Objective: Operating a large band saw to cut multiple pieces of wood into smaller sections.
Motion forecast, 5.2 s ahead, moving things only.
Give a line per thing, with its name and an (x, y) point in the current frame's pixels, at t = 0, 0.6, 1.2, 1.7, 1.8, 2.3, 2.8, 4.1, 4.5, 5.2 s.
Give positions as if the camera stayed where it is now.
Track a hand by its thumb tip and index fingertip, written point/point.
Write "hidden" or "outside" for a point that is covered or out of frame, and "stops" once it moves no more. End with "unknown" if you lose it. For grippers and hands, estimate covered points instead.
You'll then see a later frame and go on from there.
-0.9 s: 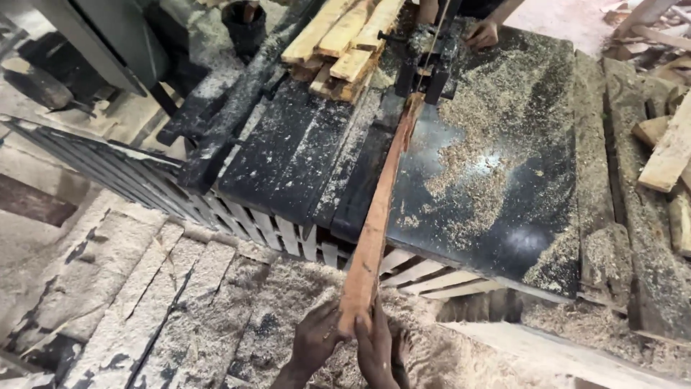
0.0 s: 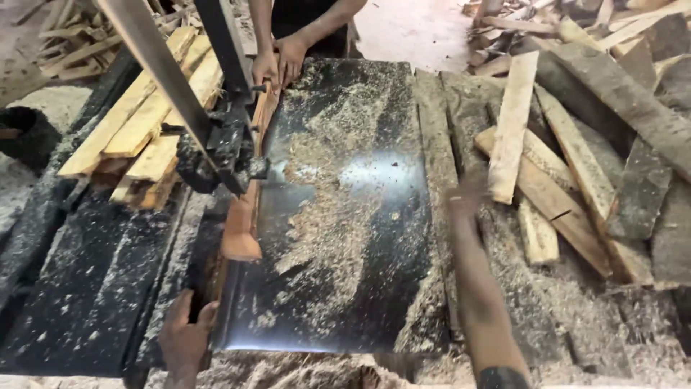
short pale wood plank: (513, 124) (383, 287) (242, 275) (259, 215) (258, 220) (255, 224) (181, 96) stops
long yellowish wood plank: hidden hidden hidden hidden hidden hidden hidden (436, 286) (390, 219) (302, 382)
left hand: (216, 304)/(188, 293) outside/(309, 373) outside (222, 350)/(205, 314) (224, 352)/(203, 319) (210, 318)/(212, 302) (226, 305)/(204, 287) outside outside/(333, 380) outside
right hand: (437, 199)/(456, 179) outside/(370, 353) (184, 352)/(219, 313) (200, 285)/(225, 263) (202, 288)/(223, 267) (217, 308)/(233, 286) (265, 344)/(277, 298) outside (484, 246)/(509, 198) outside

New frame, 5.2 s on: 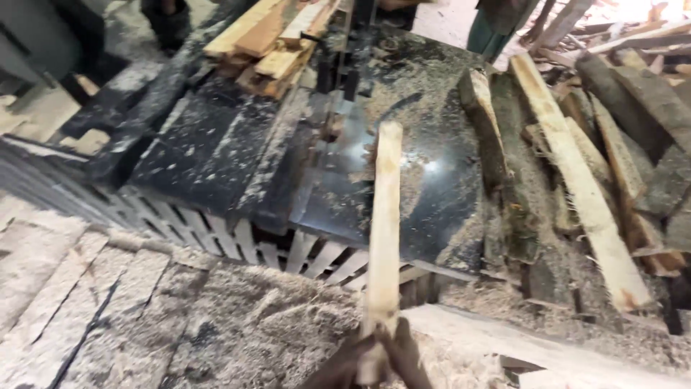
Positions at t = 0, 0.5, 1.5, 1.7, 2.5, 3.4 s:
long yellowish wood plank: (384, 232) (263, 263) (270, 173) (265, 153) (363, 60) (363, 60)
curved wood slab with bark: (484, 128) (484, 128) (484, 128) (484, 128) (484, 128) (332, 264)
right hand: (381, 329)/(396, 314) (253, 303)/(295, 257) (273, 238)/(300, 217) (268, 262)/(287, 240) (455, 183)/(484, 179) (314, 288)/(327, 274)

